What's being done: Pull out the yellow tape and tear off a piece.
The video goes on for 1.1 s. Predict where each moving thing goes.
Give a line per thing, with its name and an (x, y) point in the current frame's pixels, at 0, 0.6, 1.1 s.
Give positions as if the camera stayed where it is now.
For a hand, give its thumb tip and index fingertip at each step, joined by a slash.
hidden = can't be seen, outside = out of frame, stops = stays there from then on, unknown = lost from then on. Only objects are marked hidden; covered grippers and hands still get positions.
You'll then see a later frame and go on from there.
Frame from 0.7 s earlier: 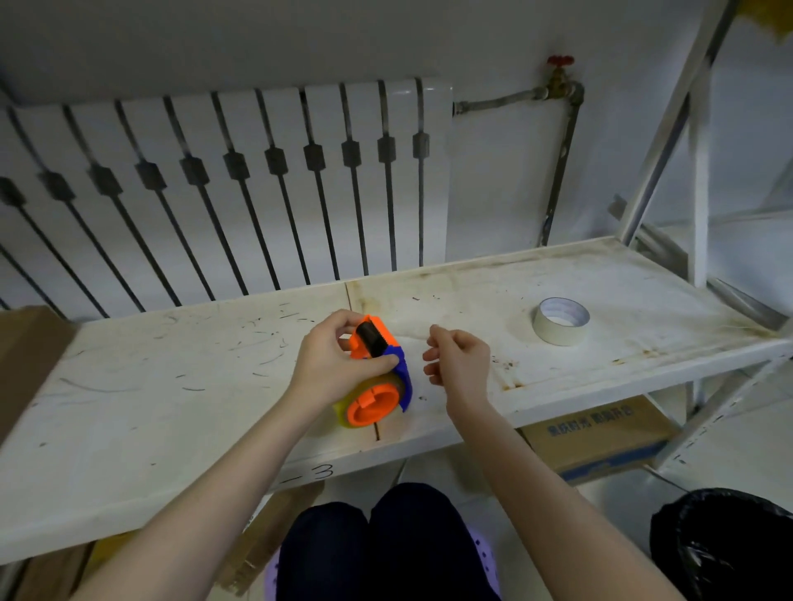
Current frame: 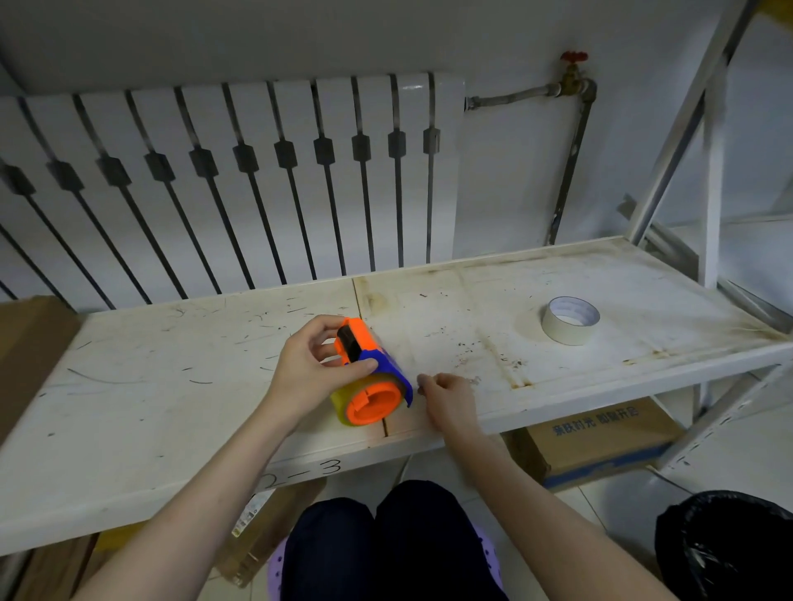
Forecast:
orange and blue tape dispenser with yellow tape: (369, 374) (369, 372) (377, 348)
left hand: (375, 359)/(356, 322) (375, 345)/(357, 319) (342, 284)/(346, 309)
right hand: (423, 378)/(420, 397) (425, 362)/(407, 363) (407, 348)/(401, 350)

